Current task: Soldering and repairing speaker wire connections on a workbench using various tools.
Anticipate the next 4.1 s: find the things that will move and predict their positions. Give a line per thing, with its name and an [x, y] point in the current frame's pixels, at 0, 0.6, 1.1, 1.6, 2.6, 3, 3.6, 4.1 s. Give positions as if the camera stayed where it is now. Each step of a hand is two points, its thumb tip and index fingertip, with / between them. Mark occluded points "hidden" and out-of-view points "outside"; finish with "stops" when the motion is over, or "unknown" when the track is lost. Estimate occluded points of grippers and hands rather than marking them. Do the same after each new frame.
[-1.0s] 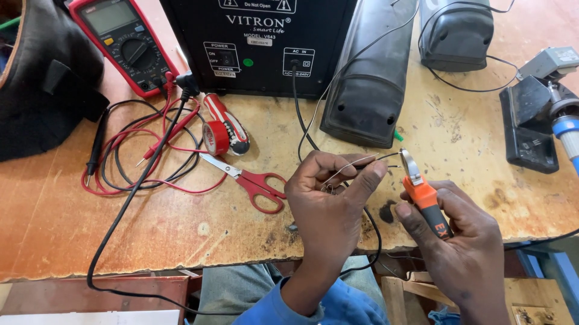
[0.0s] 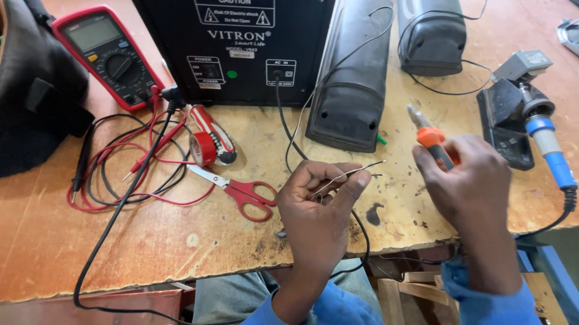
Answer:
orange-handled cutting pliers: [432, 141] [405, 134] [422, 139] stops
small green connector sleeve: [382, 140] [382, 140] [403, 115] [339, 119] [342, 108] [341, 108] [335, 111] [332, 114]
thin speaker wire: [344, 175] [354, 172] [334, 162] [324, 126] [324, 119] [324, 122] [325, 123] [321, 119]
left hand: [363, 173]/[346, 182] [361, 174]/[360, 168] [354, 157]/[358, 170] [336, 119]/[336, 134] [342, 115]/[347, 119] [337, 112]/[342, 121] [342, 112]/[341, 123] [339, 107]/[310, 136]
right hand: [417, 149]/[438, 168] [385, 137]/[385, 128] [410, 126]/[396, 97] [352, 127]/[336, 105] [366, 107]/[362, 112] [367, 103]/[360, 128] [354, 121]/[351, 119] [355, 121]/[348, 125]

